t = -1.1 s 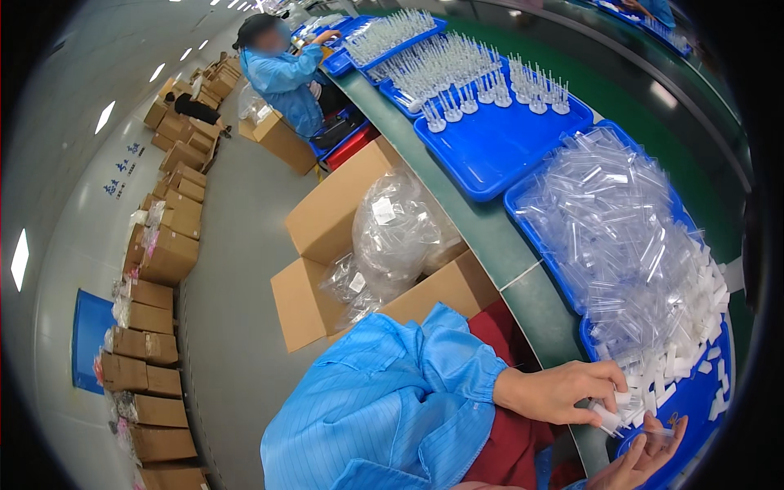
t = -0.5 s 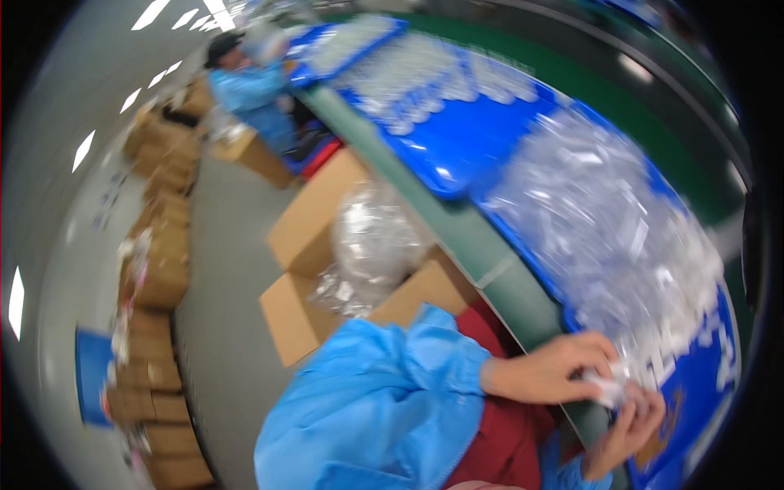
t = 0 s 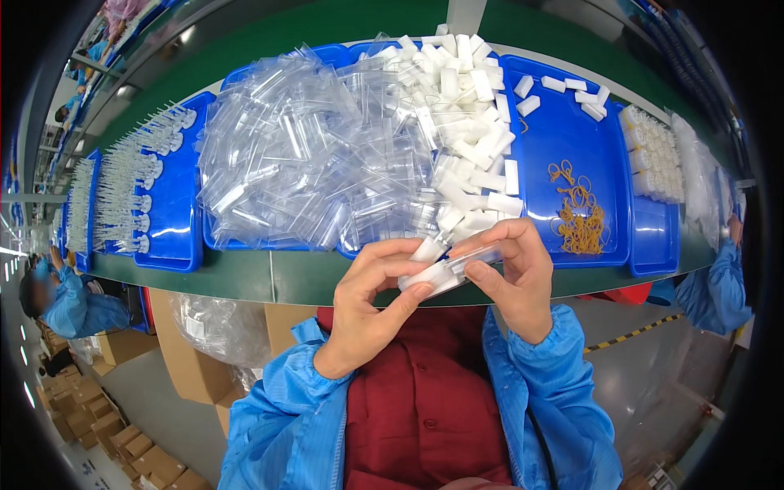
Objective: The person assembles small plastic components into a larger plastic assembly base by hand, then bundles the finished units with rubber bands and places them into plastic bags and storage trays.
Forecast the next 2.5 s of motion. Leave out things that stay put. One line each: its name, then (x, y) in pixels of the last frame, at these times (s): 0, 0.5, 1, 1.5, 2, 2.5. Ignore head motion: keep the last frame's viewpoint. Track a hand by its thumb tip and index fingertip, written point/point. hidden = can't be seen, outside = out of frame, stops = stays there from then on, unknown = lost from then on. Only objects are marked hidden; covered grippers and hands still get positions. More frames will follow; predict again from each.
white plastic insert: (431, 281) (431, 290) (432, 289) (423, 290) (436, 290) (453, 292)
white plastic insert: (428, 252) (432, 259) (433, 260) (420, 260) (418, 265) (445, 265)
clear plastic tubes: (473, 260) (468, 269) (470, 264) (466, 274) (472, 271) (480, 278)
left hand: (427, 287)/(429, 266) (428, 287)/(429, 275) (435, 293)/(432, 277) (426, 289)/(423, 271) (431, 296)/(432, 271) (427, 309)/(434, 282)
right hand: (466, 264)/(486, 237) (456, 280)/(479, 249) (463, 270)/(485, 246) (455, 283)/(477, 256) (461, 280)/(476, 251) (474, 286)/(484, 256)

